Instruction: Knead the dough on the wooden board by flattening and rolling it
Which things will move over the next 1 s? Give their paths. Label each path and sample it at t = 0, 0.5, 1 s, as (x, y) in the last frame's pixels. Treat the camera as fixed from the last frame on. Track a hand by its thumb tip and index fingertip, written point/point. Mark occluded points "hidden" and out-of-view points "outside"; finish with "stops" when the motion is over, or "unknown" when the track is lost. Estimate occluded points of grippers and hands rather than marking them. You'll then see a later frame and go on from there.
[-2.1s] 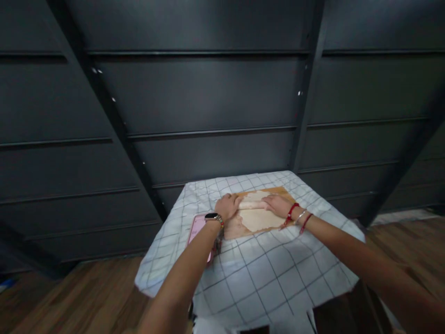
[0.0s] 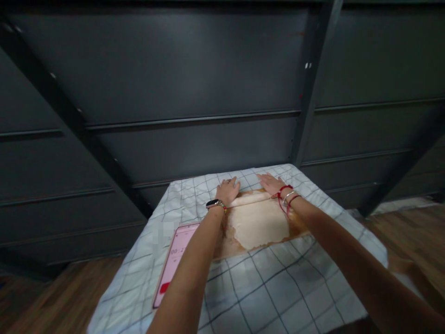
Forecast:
pale wooden rolling pin: (250, 199) (253, 203) (259, 208)
left hand: (239, 184)/(236, 178) (244, 196)/(241, 191) (245, 208)/(245, 197)

